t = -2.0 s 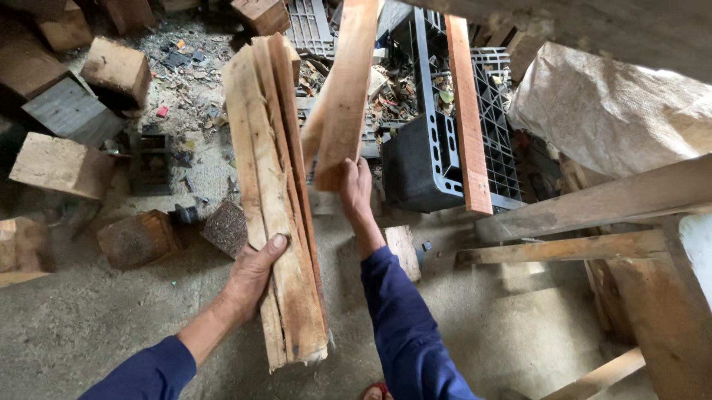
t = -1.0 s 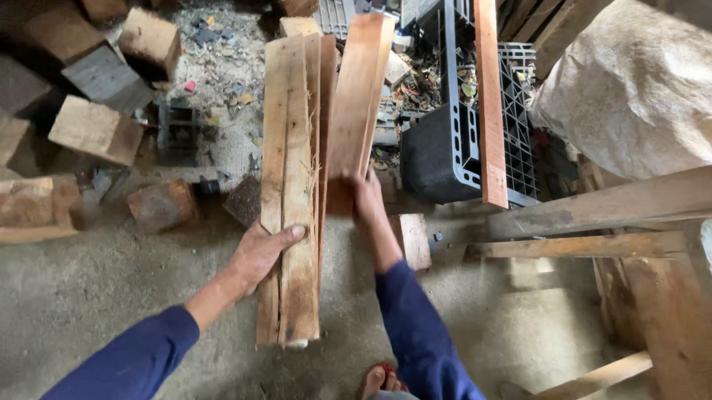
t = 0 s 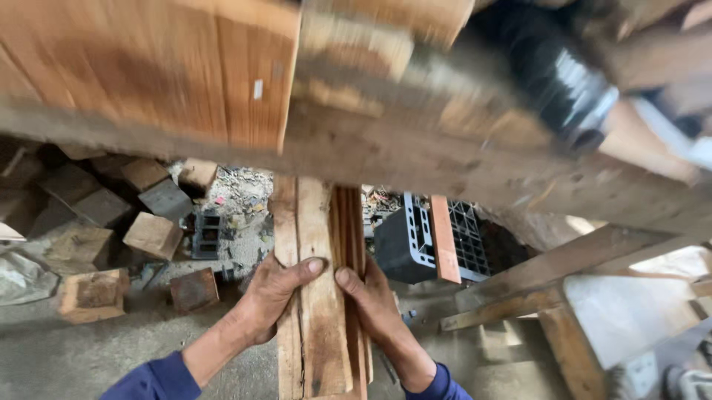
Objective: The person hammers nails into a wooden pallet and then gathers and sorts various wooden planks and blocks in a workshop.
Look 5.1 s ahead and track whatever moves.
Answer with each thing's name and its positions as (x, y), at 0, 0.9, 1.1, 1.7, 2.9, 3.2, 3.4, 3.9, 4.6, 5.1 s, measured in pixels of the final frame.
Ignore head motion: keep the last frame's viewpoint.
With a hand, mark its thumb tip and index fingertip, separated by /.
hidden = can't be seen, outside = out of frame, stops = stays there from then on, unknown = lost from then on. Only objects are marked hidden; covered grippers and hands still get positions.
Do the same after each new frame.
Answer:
bundle of wooden planks: (319, 261) hidden hidden hidden outside outside outside outside outside outside
wooden pallet: (222, 67) (222, 67) (222, 67) (222, 67) (222, 67) (222, 67) (222, 67) (222, 67) outside (241, 89)

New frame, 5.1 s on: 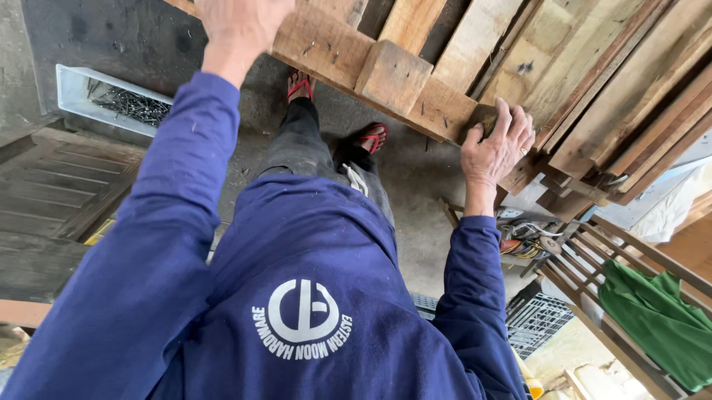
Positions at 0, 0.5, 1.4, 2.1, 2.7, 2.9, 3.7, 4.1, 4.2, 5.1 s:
reddish-brown wooden plank: hidden hidden hidden outside (668, 135) (602, 105) (383, 71) (398, 97) stops
wooden pallet: (445, 50) (398, 21) stops
right hand: (477, 128)/(501, 98) (575, 192)/(583, 179) (639, 182)/(671, 184) (662, 185)/(681, 187) (575, 216)/(584, 209) (539, 209)/(559, 203) (482, 172)/(513, 168) (502, 174)/(511, 168) (501, 175)/(510, 169) (491, 172)/(516, 169)

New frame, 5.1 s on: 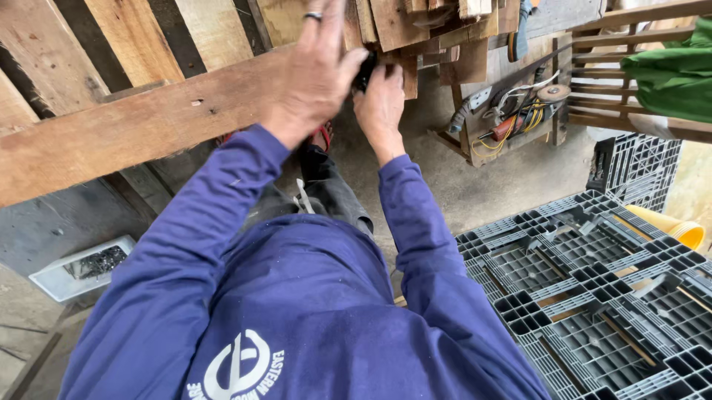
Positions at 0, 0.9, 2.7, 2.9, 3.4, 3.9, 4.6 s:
reddish-brown wooden plank: (161, 124) (161, 124) (127, 110) (138, 113) (104, 122) (87, 98) (87, 98)
claw hammer with black grip: (365, 71) outside (75, 59) (81, 62) (61, 66) (136, 206) (149, 252)
left hand: (361, 66)/(331, 1) (465, 58)/outside unknown
right hand: (361, 89)/(380, 66) (409, 95)/(398, 101) (143, 145)/(147, 125) (143, 147)/(148, 128) (133, 151)/(140, 136) (157, 251)/(164, 240) (162, 277)/(169, 272)

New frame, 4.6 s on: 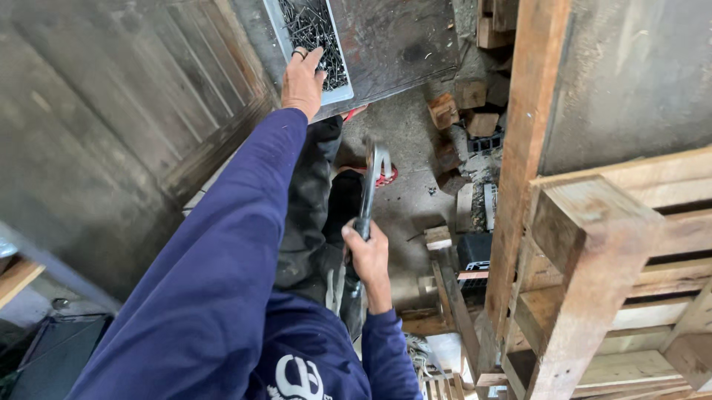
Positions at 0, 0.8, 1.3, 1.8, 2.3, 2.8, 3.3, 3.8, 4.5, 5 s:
claw hammer with black grip: (368, 200) (352, 144) (362, 131) (370, 137) (376, 149) (379, 150) (414, 195) (489, 325) outside outside
handful of nails: hidden hidden (310, 19) (310, 18) (306, 23) (317, 34) (394, 47) (587, 275) outside outside
left hand: (322, 76)/(321, 54) (306, 17)/(311, 15) (324, 38)/(318, 34) (309, 25)/(313, 24) outside/(312, 10) (322, 8)/(322, 10) (405, 12)/(416, 11) (617, 264)/(619, 263) outside outside
right hand: (346, 231)/(348, 233) (336, 167)/(338, 170) (344, 149)/(348, 156) (351, 156)/(352, 163) (357, 166)/(355, 173) (360, 171)/(360, 175) (382, 219)/(382, 216) (438, 351)/(438, 333) outside outside

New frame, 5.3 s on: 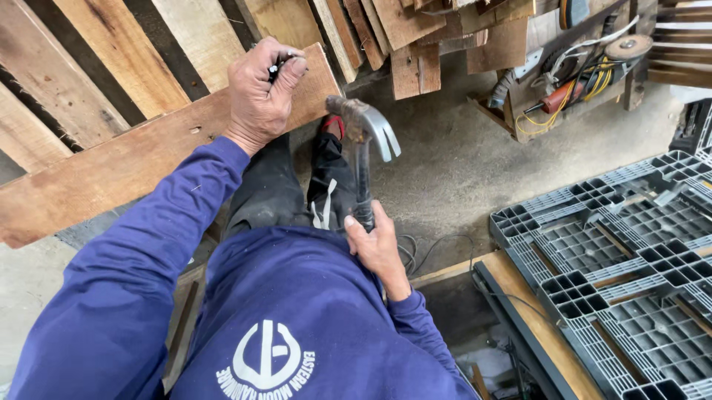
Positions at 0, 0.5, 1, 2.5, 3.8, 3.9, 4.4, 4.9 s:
reddish-brown wooden plank: (167, 147) (152, 150) (156, 154) (171, 147) (156, 162) (156, 160) (157, 167) (157, 167)
claw hammer with black grip: (363, 178) (361, 178) (356, 187) (376, 191) outside outside (410, 212) (376, 182)
handful of nails: (278, 67) (313, 88) (315, 100) hidden (244, 84) (243, 80) (211, 67) (265, 124)
left hand: (304, 59)/(298, 61) (327, 97)/(322, 90) (328, 106)/(329, 96) (332, 121)/(284, 65) (254, 75)/(248, 72) (254, 75)/(250, 73) (231, 62)/(233, 63) (258, 89)/(275, 92)
right hand: (346, 219)/(353, 217) (341, 217)/(345, 223) (340, 236)/(347, 234) (363, 236)/(364, 237) outside/(448, 394) outside/(447, 378) (355, 233)/(362, 218) (359, 222)/(363, 220)

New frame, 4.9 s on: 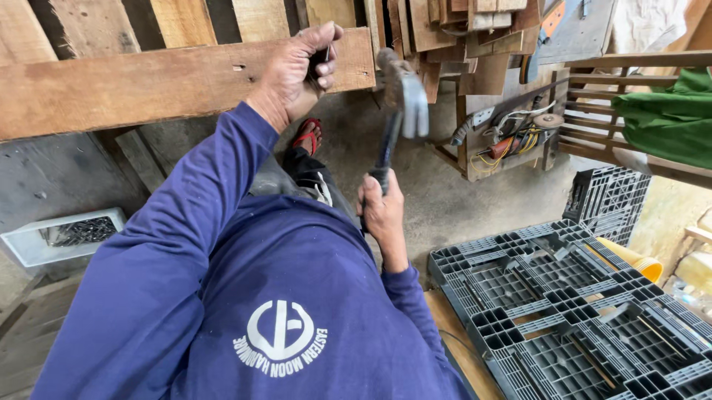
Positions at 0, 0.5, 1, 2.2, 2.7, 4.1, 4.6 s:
reddish-brown wooden plank: (178, 84) (178, 84) (183, 81) (157, 76) (148, 100) outside outside
claw hammer with black grip: (388, 144) (383, 148) (388, 130) (682, 204) (466, 122) (55, 146) outside
handful of nails: (317, 61) (316, 35) (324, 47) outside (247, 26) outside outside
left hand: (326, 26)/(334, 36) (343, 43)/(342, 28) (344, 51)/(345, 43) outside (260, 2)/(265, 12) outside outside
right hand: (368, 177)/(366, 181) (366, 177)/(366, 183) (369, 167)/(370, 169) (495, 191)/(481, 171) (403, 182)/(403, 168) (69, 202)/(100, 201) outside

